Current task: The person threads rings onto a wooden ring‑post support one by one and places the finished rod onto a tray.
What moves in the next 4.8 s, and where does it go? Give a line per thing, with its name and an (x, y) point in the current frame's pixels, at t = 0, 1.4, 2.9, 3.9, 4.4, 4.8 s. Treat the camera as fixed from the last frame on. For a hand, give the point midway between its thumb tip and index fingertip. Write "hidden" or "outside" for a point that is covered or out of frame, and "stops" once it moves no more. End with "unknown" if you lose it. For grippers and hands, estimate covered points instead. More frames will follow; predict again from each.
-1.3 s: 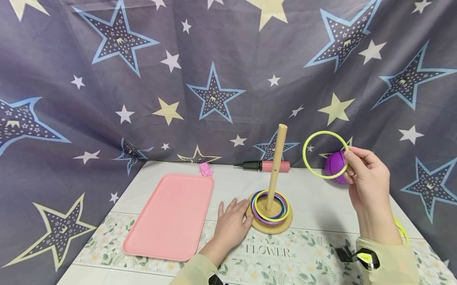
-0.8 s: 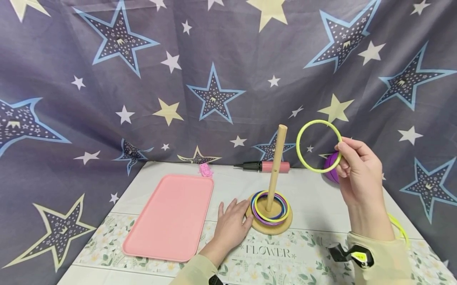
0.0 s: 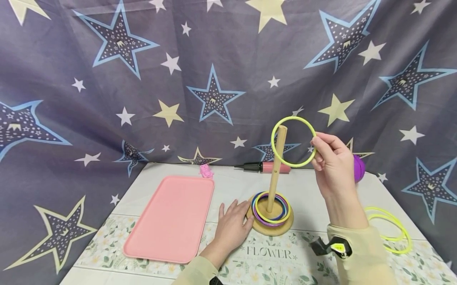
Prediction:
yellow-green plastic ring: (294, 142) (278, 160) (276, 189) (273, 202) (272, 205) (272, 206)
right hand: (308, 137) (290, 156) (284, 182) (279, 191) stops

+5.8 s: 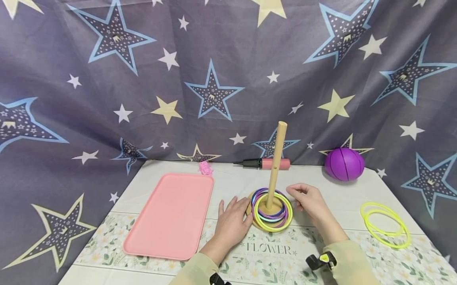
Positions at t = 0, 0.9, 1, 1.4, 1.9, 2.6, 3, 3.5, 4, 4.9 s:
neon yellow plastic ring: (387, 229) (387, 229) (387, 229) (387, 229) (387, 229) (387, 229) (387, 229) (385, 230) (380, 231) (377, 227)
right hand: (282, 189) (326, 192) (331, 193) (352, 198) (371, 203) (397, 214) (400, 218) (396, 220) (391, 225) (387, 220)

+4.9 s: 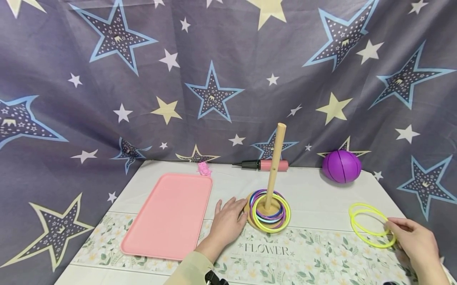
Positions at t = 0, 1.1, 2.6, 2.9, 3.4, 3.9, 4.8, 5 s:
neon yellow plastic ring: (373, 228) (371, 218) (348, 177) (338, 169) (320, 155) (308, 145) (291, 140) (289, 140)
right hand: (383, 222) (382, 212) (354, 169) (344, 159) (328, 146) (316, 136) (301, 131) (299, 131)

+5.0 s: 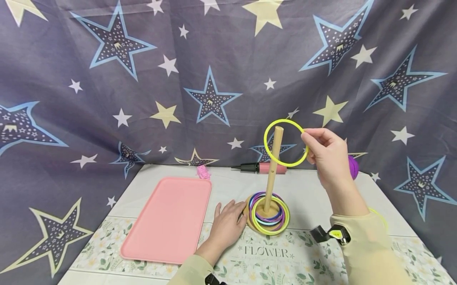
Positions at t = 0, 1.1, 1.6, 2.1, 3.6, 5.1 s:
neon yellow plastic ring: (286, 142) (280, 157) (277, 166) (276, 177) (271, 206) (270, 211)
right hand: (296, 134) (288, 148) (286, 158) (284, 168) (277, 194) (278, 198)

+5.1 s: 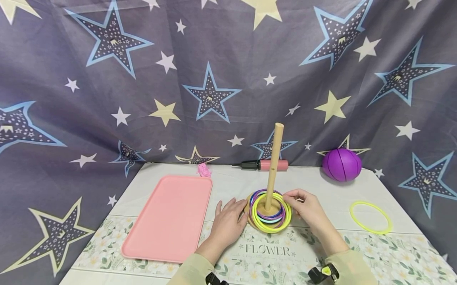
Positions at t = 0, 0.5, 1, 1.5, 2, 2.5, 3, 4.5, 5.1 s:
right hand: (279, 196) (301, 192) (328, 194) (350, 196) (366, 199) (378, 204) (385, 209) (380, 215) (379, 216)

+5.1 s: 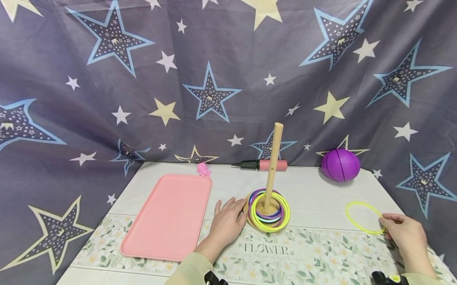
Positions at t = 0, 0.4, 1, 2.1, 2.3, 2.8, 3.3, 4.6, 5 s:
neon yellow plastic ring: (366, 218) (365, 219) (367, 224) (372, 217) (372, 215) (370, 206) (362, 189) (324, 156) (305, 149)
right hand: (377, 216) (376, 217) (375, 218) (379, 210) (379, 208) (373, 199) (365, 181) (328, 144) (310, 135)

